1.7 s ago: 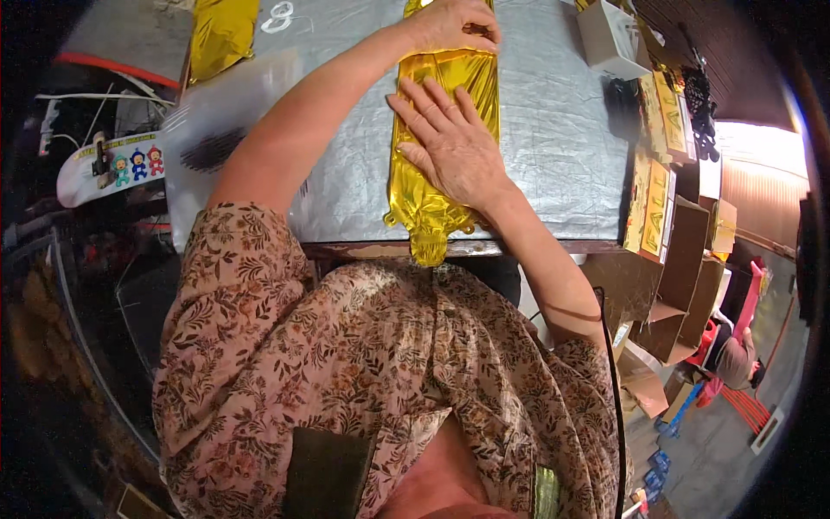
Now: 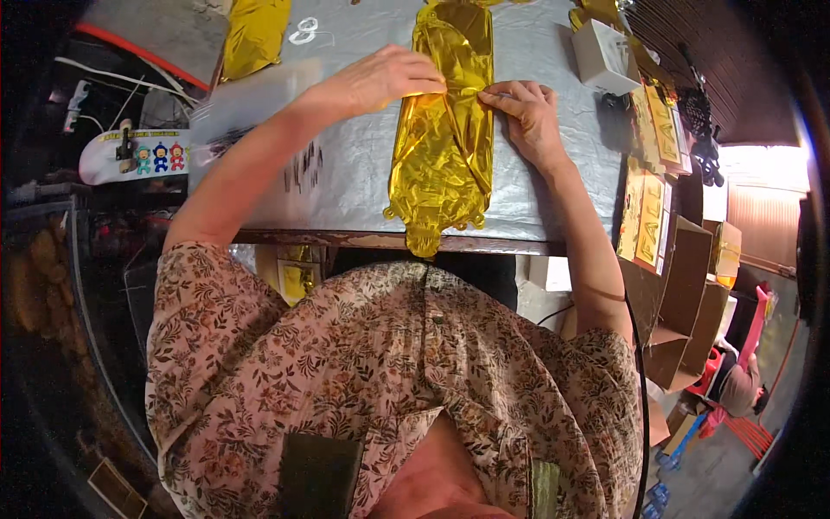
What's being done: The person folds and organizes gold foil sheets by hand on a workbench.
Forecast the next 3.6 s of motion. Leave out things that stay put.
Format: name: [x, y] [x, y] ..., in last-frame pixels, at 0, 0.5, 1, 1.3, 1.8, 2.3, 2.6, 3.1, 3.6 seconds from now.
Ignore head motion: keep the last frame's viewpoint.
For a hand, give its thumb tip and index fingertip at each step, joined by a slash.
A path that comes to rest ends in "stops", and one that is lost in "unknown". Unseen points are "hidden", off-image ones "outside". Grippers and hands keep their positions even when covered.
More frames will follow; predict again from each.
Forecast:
gold foil balloon sheet: [447, 110] [447, 113] [450, 117] [446, 113] [450, 63] [460, 54] [457, 55] [452, 56] [444, 58]
left hand: [408, 89]/[441, 85] [393, 99]/[424, 95] [417, 110]/[460, 92] [427, 109]/[455, 90] [427, 63]/[435, 72] [438, 54]/[436, 51] [433, 70]/[424, 74] [428, 86]/[416, 88] [407, 88]/[393, 89]
right hand: [506, 108]/[481, 97] [508, 107]/[481, 96] [510, 107]/[482, 96] [509, 106]/[485, 94] [492, 92]/[492, 81] [486, 94]/[491, 88] [480, 103]/[488, 96] stops

